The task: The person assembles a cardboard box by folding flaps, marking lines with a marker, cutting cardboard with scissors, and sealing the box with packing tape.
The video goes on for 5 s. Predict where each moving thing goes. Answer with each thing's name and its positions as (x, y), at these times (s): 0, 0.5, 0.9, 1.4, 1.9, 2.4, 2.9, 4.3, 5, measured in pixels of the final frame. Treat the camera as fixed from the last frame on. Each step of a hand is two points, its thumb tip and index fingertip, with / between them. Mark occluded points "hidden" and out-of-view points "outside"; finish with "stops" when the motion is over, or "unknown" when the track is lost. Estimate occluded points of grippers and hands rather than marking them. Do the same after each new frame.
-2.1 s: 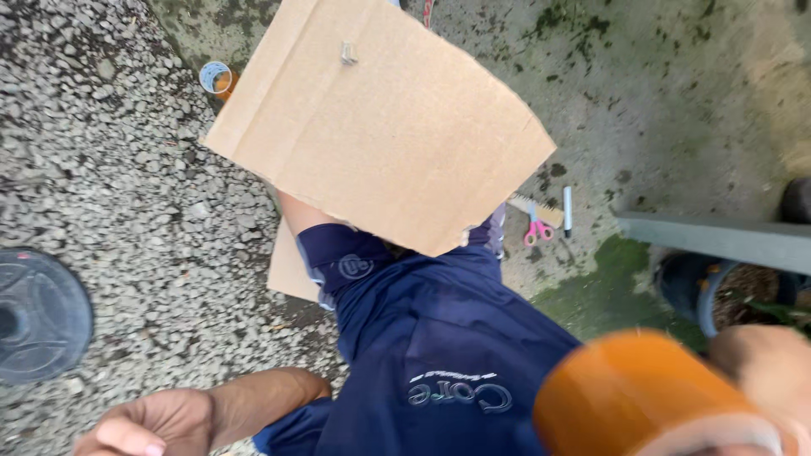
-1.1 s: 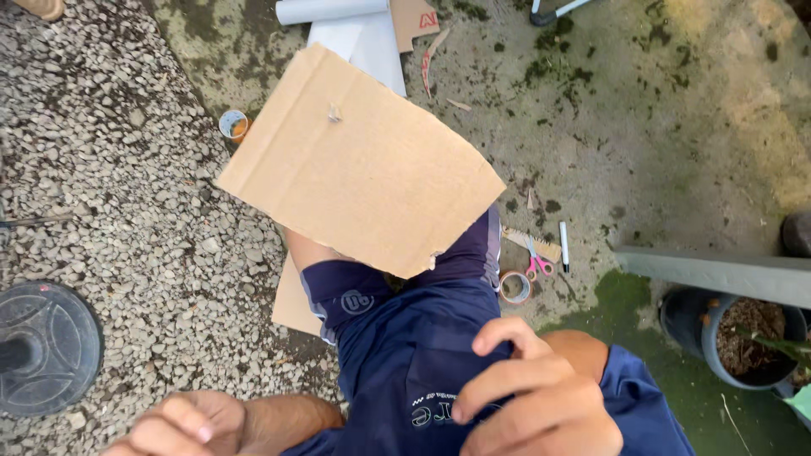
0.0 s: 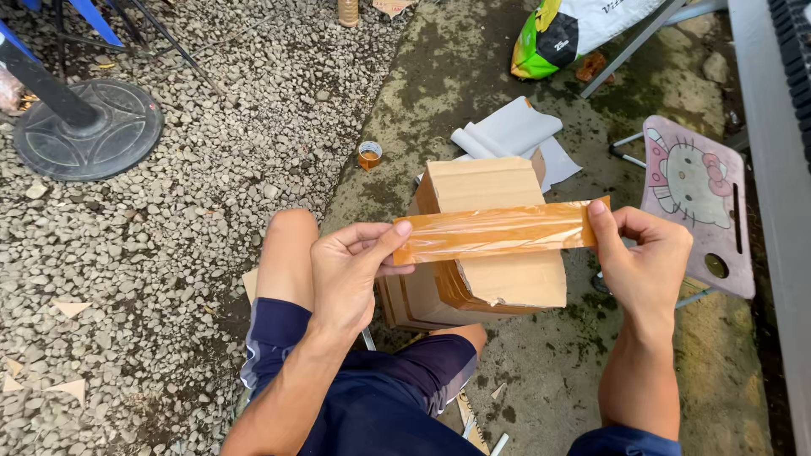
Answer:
cardboard box: (475, 247) (475, 247) (485, 256) (464, 239) (450, 217) (471, 247) (483, 240) (482, 215) (482, 215)
roll of brown packing tape: (454, 422) (454, 422) (454, 422) (454, 422) (454, 422) (454, 422) hidden (464, 435) (447, 340)
strip of brown packing tape: (497, 232) (489, 238) (492, 257) (479, 234) (463, 224) (481, 247) (502, 235) (507, 204) (507, 204)
left hand: (400, 231)/(402, 232) (395, 244)/(394, 247) (422, 263)/(421, 275) (383, 231)/(392, 204) (447, 285)/(457, 215) (438, 306)/(464, 229) (412, 231)/(427, 204) (419, 362)/(423, 355) (424, 347)/(426, 337)
right hand: (597, 204)/(595, 229) (580, 212)/(582, 248) (535, 259)/(521, 252) (573, 265)/(567, 242) (469, 242)/(512, 198) (515, 247)/(502, 258) (498, 315)/(498, 293) (450, 439)/(458, 430) (426, 366)/(438, 354)

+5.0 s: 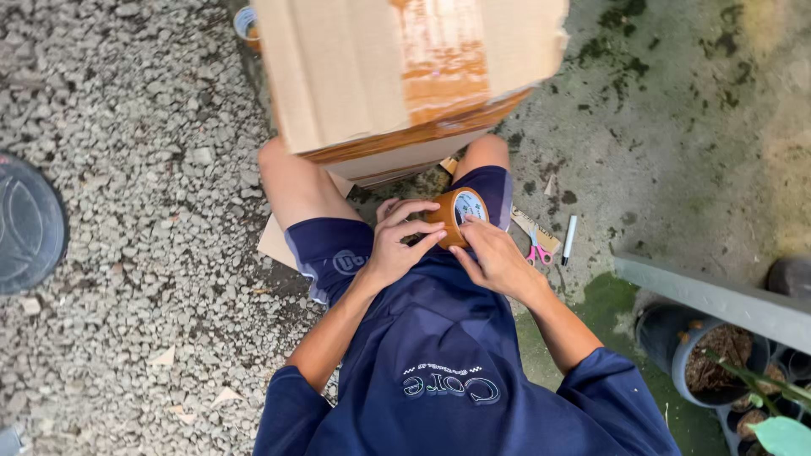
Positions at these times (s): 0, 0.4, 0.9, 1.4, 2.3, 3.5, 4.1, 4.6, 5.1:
roll of brown packing tape: (459, 217) (457, 237) (582, 383) (578, 185) (535, 241) stops
strip of brown packing tape: hidden (387, 237) hidden hidden (343, 408) (387, 23) (363, 83) (414, 41) outside
left hand: (439, 234)/(436, 223) (331, 227)/(331, 220) outside (133, 426)/(173, 414) (176, 381)/(155, 382) (160, 43)/(171, 50) outside/(147, 4) (217, 91)/(222, 98) (240, 21)/(247, 26)
right hand: (453, 249)/(458, 231) (445, 256)/(458, 236) (508, 352)/(535, 337) (594, 197)/(602, 185) (471, 394)/(492, 391) outside (513, 113)/(505, 135) outside outside

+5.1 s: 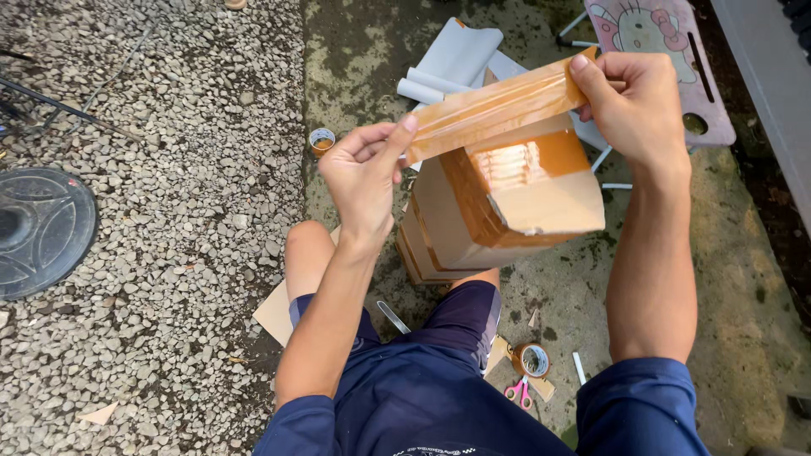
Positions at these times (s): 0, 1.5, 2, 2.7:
cardboard box: (497, 190) (502, 173) (515, 174) (502, 173)
strip of brown packing tape: (526, 161) (514, 188) (501, 176) (504, 167)
strip of brown packing tape: (497, 108) (495, 145) (500, 136) (488, 131)
left hand: (407, 124)/(402, 129) (427, 159)/(422, 166) (478, 143)/(491, 112) (461, 152)/(474, 118)
right hand: (578, 62)/(575, 96) (562, 133)/(540, 137) (529, 147)/(519, 89) (537, 175)/(520, 166)

